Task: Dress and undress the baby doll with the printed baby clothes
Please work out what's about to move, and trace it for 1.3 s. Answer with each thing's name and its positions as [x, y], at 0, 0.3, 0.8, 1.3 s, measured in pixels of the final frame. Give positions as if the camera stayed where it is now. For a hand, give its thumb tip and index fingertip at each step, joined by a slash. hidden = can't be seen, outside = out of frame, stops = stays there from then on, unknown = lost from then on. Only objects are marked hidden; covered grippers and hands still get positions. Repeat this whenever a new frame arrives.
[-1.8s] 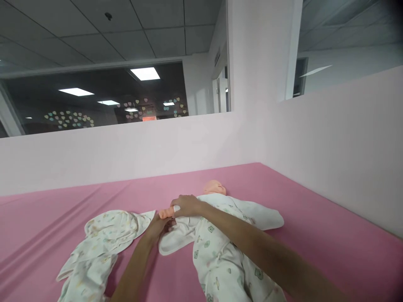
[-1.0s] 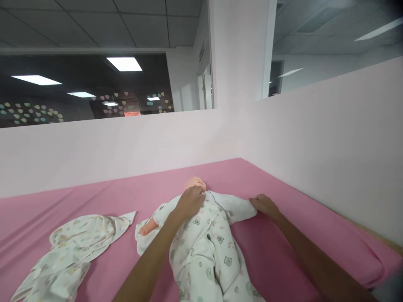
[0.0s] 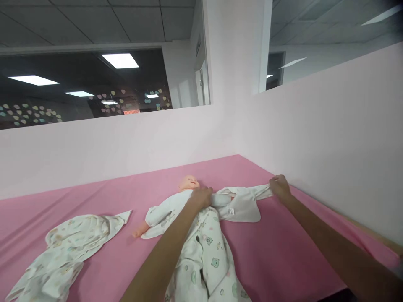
green-print baby shirt: [239, 204] [234, 208] stops
left hand: [208, 202]/[211, 197] [213, 203]/[212, 197] [228, 204]/[229, 199] [224, 195]/[220, 188]
right hand: [271, 180]/[272, 179] [228, 193]/[235, 188] [243, 198]/[243, 201] [240, 199]/[241, 204]

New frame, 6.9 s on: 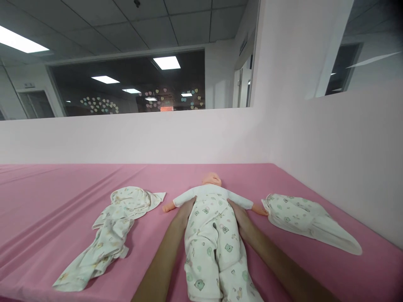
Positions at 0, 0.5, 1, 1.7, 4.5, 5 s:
green-print baby pants: hidden [214, 243] [216, 252] [218, 262] hidden hidden

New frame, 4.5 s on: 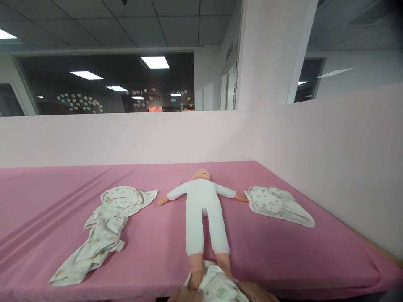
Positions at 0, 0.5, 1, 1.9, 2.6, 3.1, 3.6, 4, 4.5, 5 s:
green-print baby pants: hidden hidden [223, 301] [228, 272] [218, 200] [205, 194] [220, 178] [224, 178] [234, 194] [241, 203]

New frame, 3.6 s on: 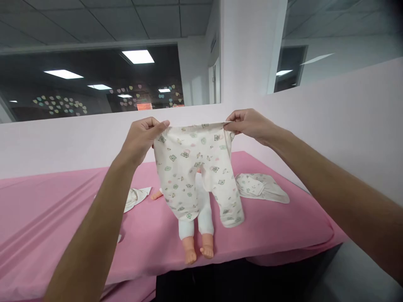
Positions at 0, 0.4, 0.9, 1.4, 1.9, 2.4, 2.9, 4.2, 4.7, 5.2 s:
green-print baby pants: [197, 168] [200, 168] [206, 179] [211, 186] [220, 178] [202, 173] [228, 181] [241, 238] [244, 192] [245, 169]
left hand: [171, 123]/[162, 135] [171, 115]/[161, 125] [203, 118]/[194, 119] [205, 127]/[203, 122] [212, 141]/[193, 121] [184, 137]/[191, 143] [246, 224]/[232, 185] [208, 226]/[207, 212] [189, 228]/[196, 223] [149, 216]/[153, 211]
right hand: [223, 129]/[228, 127] [229, 123]/[238, 125] [201, 125]/[213, 128] [203, 128]/[205, 130] [213, 120]/[210, 111] [211, 115]/[207, 111] [203, 119]/[204, 119] [247, 230]/[243, 227] unknown

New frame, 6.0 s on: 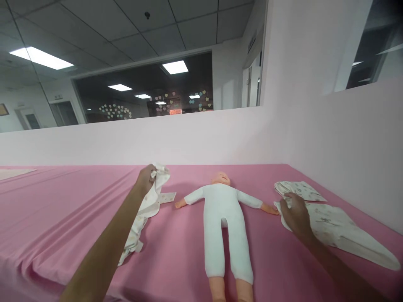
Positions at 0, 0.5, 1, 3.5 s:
yellow-print baby shirt: [156, 186] [173, 204] [168, 239] [181, 239]
left hand: [156, 171]/[157, 173] [146, 168]/[147, 162] [141, 182]/[143, 180] [144, 196]/[141, 205]
right hand: [282, 199]/[283, 194] [193, 189]/[191, 190] [193, 181]/[205, 193] [213, 182]/[208, 185]

